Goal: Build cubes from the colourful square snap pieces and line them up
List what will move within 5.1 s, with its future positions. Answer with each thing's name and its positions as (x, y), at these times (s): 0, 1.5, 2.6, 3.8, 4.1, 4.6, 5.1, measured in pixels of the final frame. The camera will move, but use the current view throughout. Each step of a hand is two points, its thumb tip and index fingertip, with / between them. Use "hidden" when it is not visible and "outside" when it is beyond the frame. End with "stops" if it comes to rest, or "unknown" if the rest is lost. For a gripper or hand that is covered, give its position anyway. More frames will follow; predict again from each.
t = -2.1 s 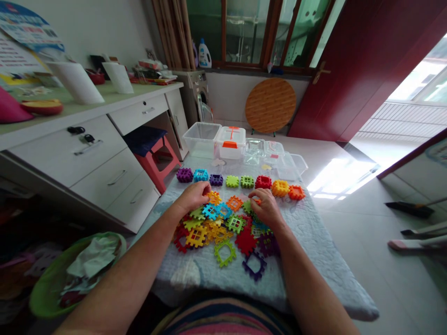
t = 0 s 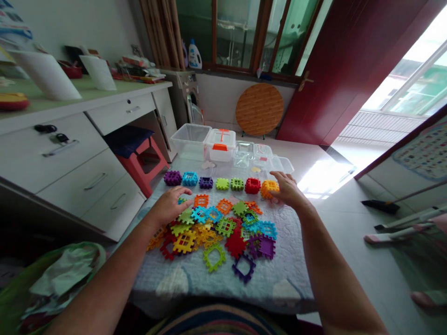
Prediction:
orange square snap piece: (223, 207) (223, 207) (227, 207) (211, 205) (213, 203) (217, 201) (225, 202)
left hand: (194, 200)/(192, 196) (220, 203)/(224, 196) (221, 216)/(228, 204) (206, 213)/(211, 203) (207, 212)/(214, 201) (213, 210)/(219, 198) (212, 204)/(214, 189)
right hand: (271, 191)/(267, 174) (243, 204)/(238, 202) (245, 203)/(241, 203) (244, 203)/(241, 203) (245, 203)/(242, 203) (245, 203)/(241, 203) (239, 204)/(236, 199)

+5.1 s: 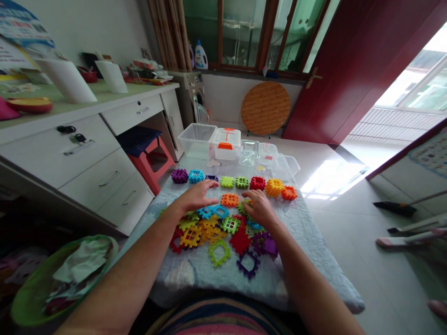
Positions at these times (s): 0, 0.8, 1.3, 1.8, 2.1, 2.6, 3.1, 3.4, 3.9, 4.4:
orange square snap piece: (230, 200) (226, 199) (245, 188) (293, 187) (290, 190) stops
solid green snap piece: (244, 206) (244, 206) (244, 206) (244, 206) (244, 206) (244, 206) (238, 205) (238, 204) (229, 201) (230, 201)
left hand: (218, 202)/(220, 187) (185, 195)/(185, 191) (184, 195)/(184, 190) (187, 196)/(185, 192) (187, 197)/(185, 192) (187, 196)/(185, 191) (192, 195)/(191, 191) (190, 194)/(189, 191) stops
right hand: (244, 202)/(241, 197) (226, 205)/(225, 194) (248, 196)/(242, 178) (295, 194)/(289, 178) (290, 197)/(286, 180) (271, 206)/(265, 201) (247, 205)/(242, 202) (242, 212)/(237, 197) (234, 203)/(233, 193) (254, 224)/(248, 213)

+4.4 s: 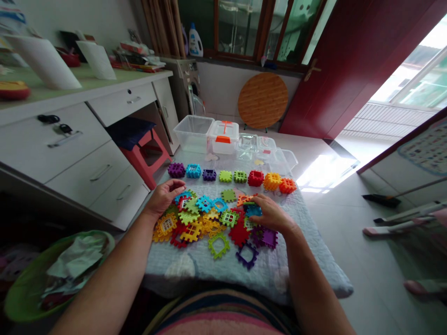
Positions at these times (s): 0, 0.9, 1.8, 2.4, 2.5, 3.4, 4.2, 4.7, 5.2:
solid green snap piece: (228, 195) (228, 195) (228, 195) (232, 184) (237, 173) stops
green window snap piece: (228, 218) (228, 218) (228, 218) (228, 218) (228, 218) (228, 218) (230, 202) (237, 199) (239, 198)
right hand: (252, 218)/(247, 207) (249, 199)/(247, 194) (231, 201)/(225, 189) (234, 191)/(231, 180) (239, 182)/(236, 171) (242, 182)/(238, 172) (234, 203)/(231, 206) (244, 197)/(241, 190) (240, 204)/(237, 190)

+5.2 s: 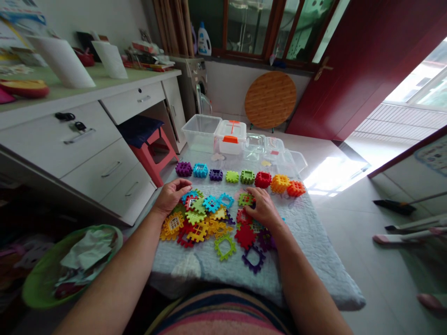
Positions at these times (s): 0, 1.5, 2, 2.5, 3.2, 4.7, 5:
green window snap piece: (246, 199) (248, 173) stops
light blue snap piece: (256, 212) (256, 212) (257, 210) (240, 198) (240, 194) (246, 198) (247, 198)
light blue open-frame snap piece: (226, 200) (226, 200) (226, 200) (226, 200) (230, 195) (239, 197) (245, 196)
light blue patterned snap piece: (211, 204) (211, 204) (211, 204) (211, 204) (211, 204) (221, 194) (235, 193)
left hand: (192, 187)/(191, 185) (189, 185)/(188, 184) (189, 186)/(188, 184) (190, 186)/(189, 184) (190, 187)/(189, 184) (216, 202)/(225, 191) (234, 201)/(238, 190)
right hand: (247, 206)/(244, 191) (260, 210)/(260, 206) (261, 211)/(258, 212) (241, 199)/(239, 190) (238, 194)/(236, 187) (254, 192)/(250, 191) (255, 192)/(250, 192)

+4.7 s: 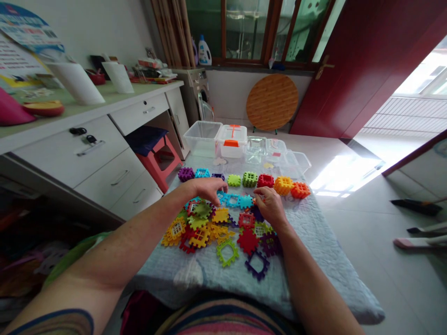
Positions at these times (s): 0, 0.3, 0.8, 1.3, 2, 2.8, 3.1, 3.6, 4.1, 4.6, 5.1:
light blue snap piece: (246, 201) (246, 201) (244, 202) (243, 202) (243, 202) (248, 198) (248, 200) (243, 193) (203, 169) (204, 172) (200, 170)
light blue patterned snap piece: (222, 198) (237, 197) hidden hidden hidden hidden hidden hidden hidden hidden hidden
left hand: (217, 206)/(226, 195) (235, 205)/(240, 194) (234, 211)/(236, 198) (232, 208)/(235, 199) (233, 209)/(234, 197) (249, 208)/(245, 198) (248, 212)/(246, 198) (239, 202)/(242, 192) (197, 175)/(203, 169) (200, 179)/(208, 169) (201, 194)/(205, 187)
right hand: (256, 195)/(252, 194) (256, 195)/(252, 195) (256, 196)/(252, 196) (258, 200)/(251, 197) (258, 199)/(251, 196) (271, 199)/(266, 198) stops

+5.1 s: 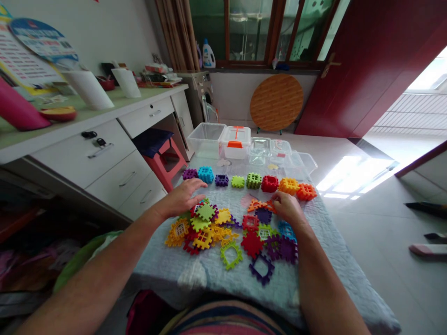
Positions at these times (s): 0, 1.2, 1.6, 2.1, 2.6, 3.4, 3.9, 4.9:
solid green snap piece: (205, 211) (240, 211) (250, 205) (254, 206) (253, 205) (252, 207) (258, 203) (241, 206)
green window snap piece: (200, 222) hidden hidden hidden (229, 214) (227, 207) (237, 208) (237, 208)
left hand: (205, 196)/(208, 188) (241, 218)/(239, 207) (215, 200)/(216, 192) (209, 205)/(207, 192) (227, 210)/(232, 207) (229, 211)/(227, 202) (233, 210)/(235, 186) (200, 197)/(200, 193)
right hand: (276, 203)/(271, 203) (237, 222)/(236, 204) (249, 213)/(244, 198) (252, 213)/(247, 198) (252, 212)/(247, 198) (253, 215)/(247, 194) (259, 209)/(254, 189) (241, 215)/(235, 196)

